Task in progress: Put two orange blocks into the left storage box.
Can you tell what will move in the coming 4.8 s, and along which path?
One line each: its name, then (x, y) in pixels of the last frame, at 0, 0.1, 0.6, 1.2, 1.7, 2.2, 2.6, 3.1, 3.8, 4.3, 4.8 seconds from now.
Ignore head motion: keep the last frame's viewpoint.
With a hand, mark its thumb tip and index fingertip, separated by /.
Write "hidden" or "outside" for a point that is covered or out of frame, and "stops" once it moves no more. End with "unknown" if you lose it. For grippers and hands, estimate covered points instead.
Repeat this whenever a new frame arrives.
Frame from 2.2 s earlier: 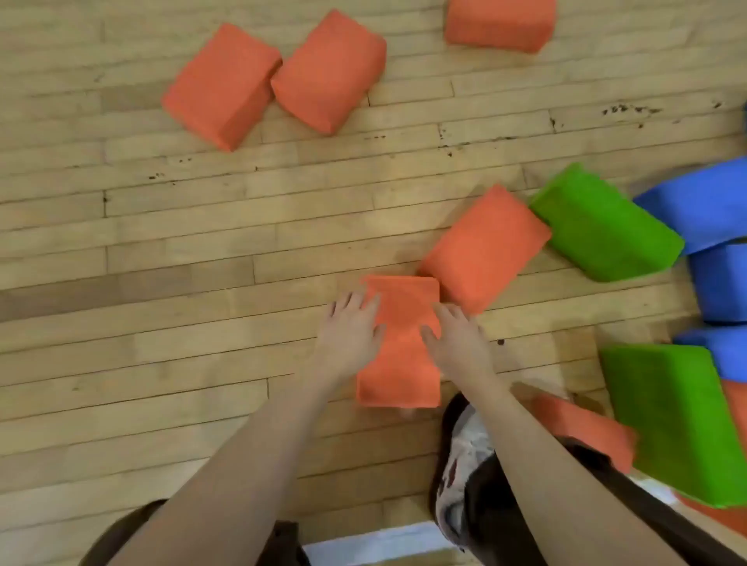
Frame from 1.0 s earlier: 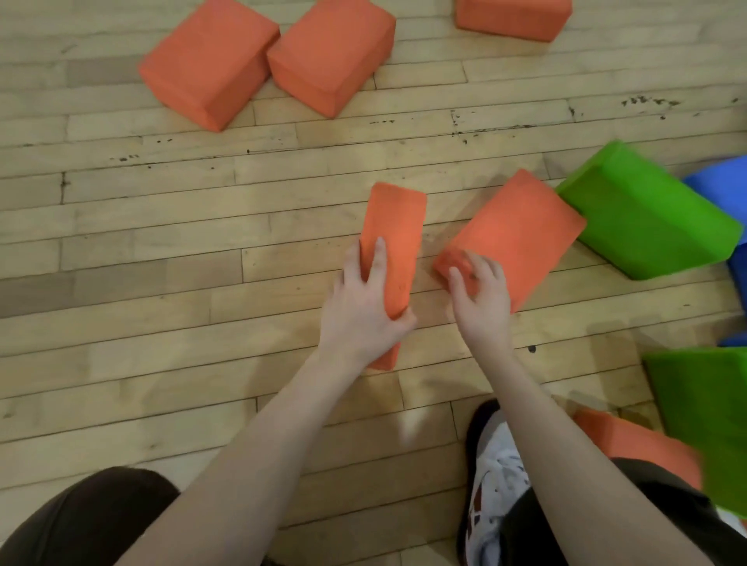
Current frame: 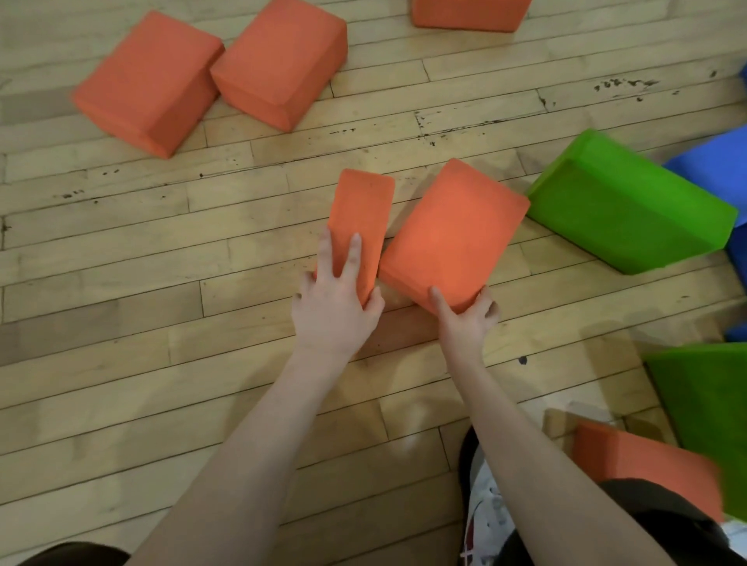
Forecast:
orange foam block: (357, 243) (353, 246) (306, 222) hidden hidden hidden hidden outside outside outside outside
orange foam block: (455, 237) (452, 228) (417, 164) hidden hidden hidden outside outside outside outside outside
left hand: (379, 286)/(354, 232) (375, 287)/(350, 234) (319, 221)/(271, 152) unknown
right hand: (430, 286)/(481, 284) (432, 275)/(486, 264) (414, 207)/(451, 114) unknown

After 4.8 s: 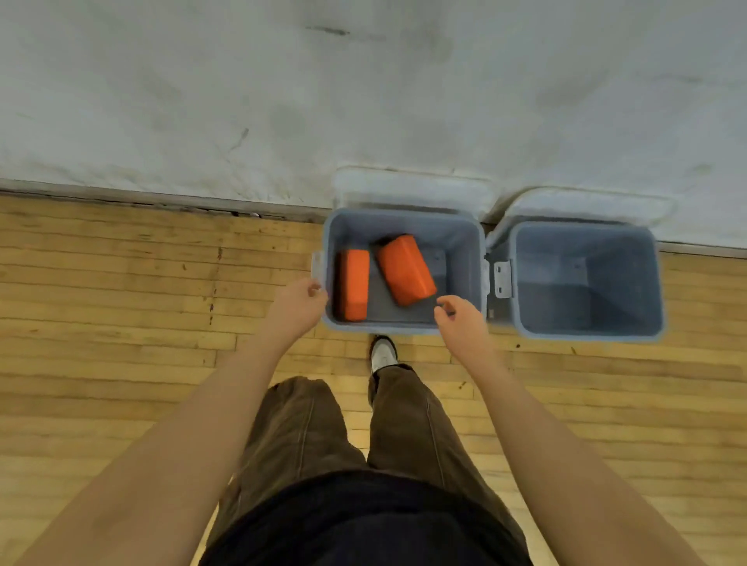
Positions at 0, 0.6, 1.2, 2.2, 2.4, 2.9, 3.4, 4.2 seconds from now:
left hand: (323, 288)/(319, 282) (271, 406)/(252, 415) outside outside outside outside outside outside
right hand: (437, 307)/(437, 299) (339, 540)/(343, 529) outside outside outside outside outside outside

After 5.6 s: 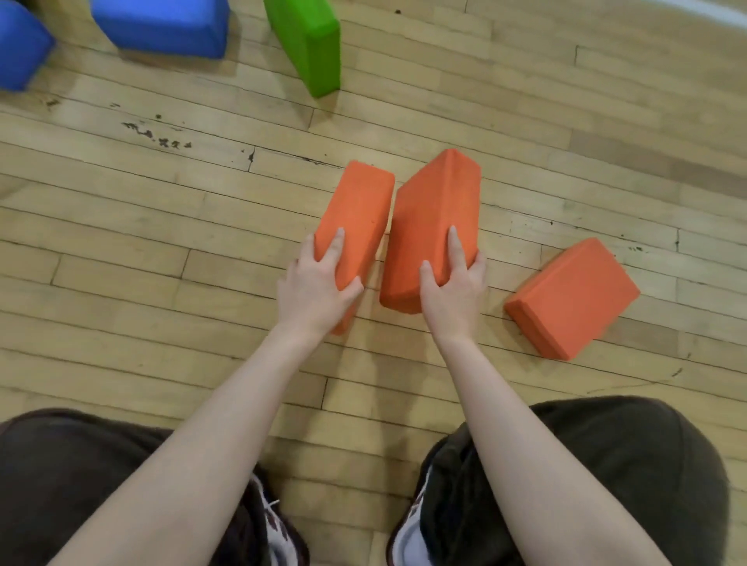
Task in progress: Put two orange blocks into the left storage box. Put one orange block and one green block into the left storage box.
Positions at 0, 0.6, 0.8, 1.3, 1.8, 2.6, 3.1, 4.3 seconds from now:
orange foam block: (432, 230) (277, 173) outside hidden hidden outside outside outside

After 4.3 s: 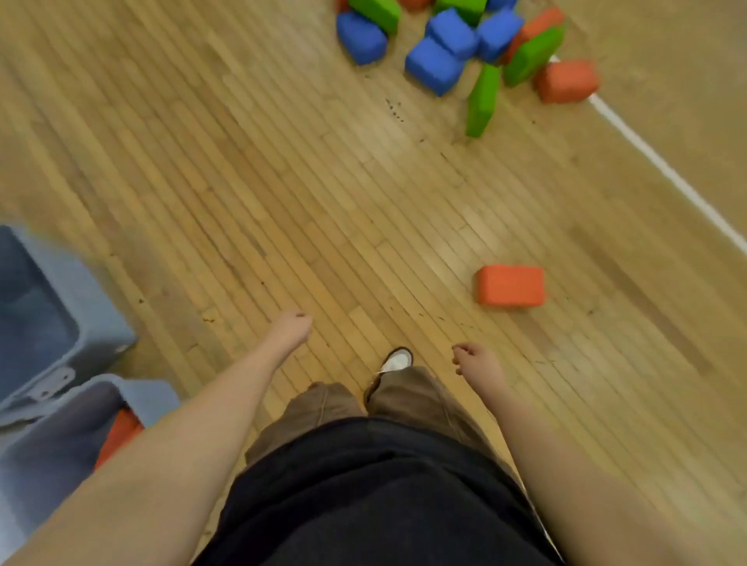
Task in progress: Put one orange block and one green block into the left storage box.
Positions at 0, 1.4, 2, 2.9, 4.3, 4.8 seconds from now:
orange foam block: (510, 286) (519, 282) (520, 279) (509, 164) (453, 94) (453, 89)
green foam block: (482, 100) (482, 100) (482, 100) (482, 100) (475, 115) (475, 110)
left hand: (309, 317)/(312, 320) (501, 270)/(512, 260) (497, 277)/(509, 265) (491, 164)/(493, 146) (453, 104)/(456, 90) (452, 98)/(455, 85)
right hand: (459, 348)/(454, 347) (509, 287)/(519, 291) (501, 282)/(523, 286) (490, 185)/(508, 176) (464, 114)/(481, 104) (463, 109)/(477, 97)

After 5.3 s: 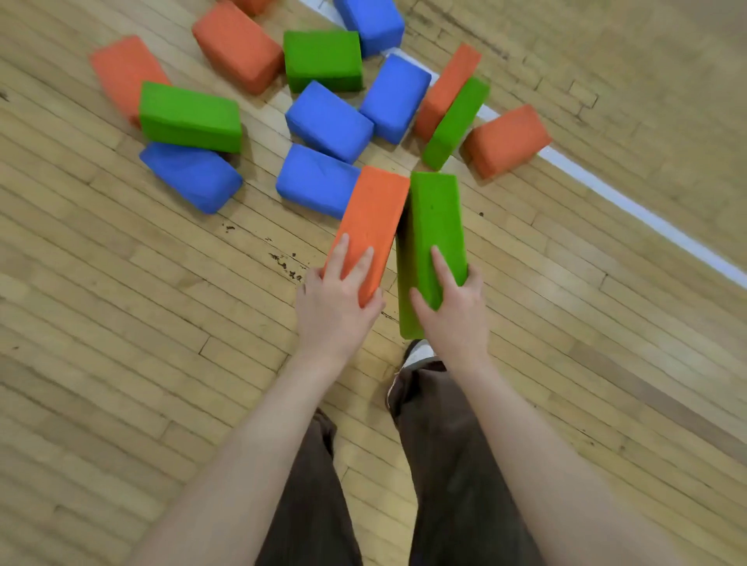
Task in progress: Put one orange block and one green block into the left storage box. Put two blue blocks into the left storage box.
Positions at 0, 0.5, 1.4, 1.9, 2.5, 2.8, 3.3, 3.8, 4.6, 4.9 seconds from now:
orange foam block: (369, 239) (300, 300) outside outside outside outside outside outside hidden hidden
green foam block: (431, 253) (389, 300) outside outside outside outside outside outside hidden hidden
left hand: (379, 291)/(369, 252) (282, 556)/(235, 455) outside unknown
right hand: (412, 289)/(436, 243) (365, 500)/(389, 394) outside outside unknown

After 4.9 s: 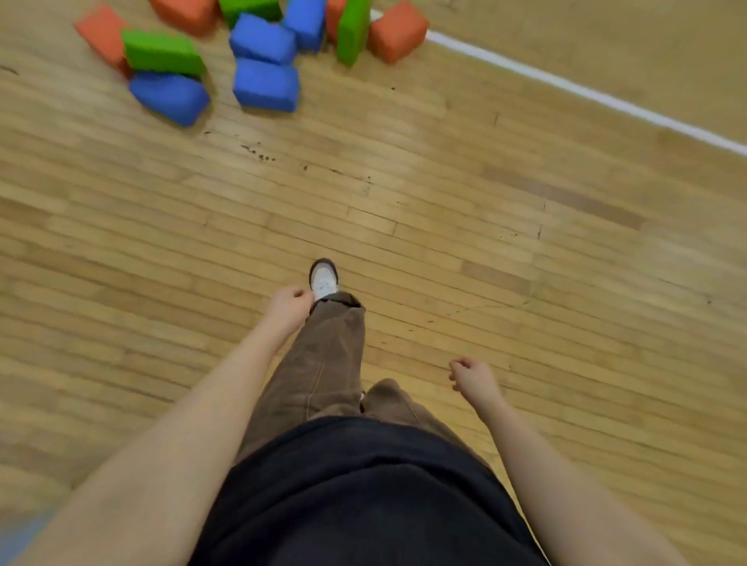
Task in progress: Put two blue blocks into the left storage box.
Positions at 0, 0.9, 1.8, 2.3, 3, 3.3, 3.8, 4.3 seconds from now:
blue foam block: (266, 85) (266, 85) (259, 74) (263, 90) (251, 82) (232, 60) (224, 55) (219, 69)
blue foam block: (263, 40) (263, 40) (263, 40) (263, 40) (263, 40) (263, 40) (263, 37) (251, 53)
left hand: (310, 292)/(314, 304) (164, 85)/(179, 94) (246, 70)/(241, 65) (256, 93)/(241, 74) (243, 84)/(232, 70) (232, 70)/(219, 60) (237, 59)/(221, 46) (228, 68)/(213, 62)
right hand: (453, 362)/(449, 365) outside/(237, 13) (267, 68)/(271, 59) (266, 96)/(271, 71) (257, 79)/(252, 65) (245, 62)/(237, 43) (263, 62)/(259, 44) (252, 54)/(245, 44)

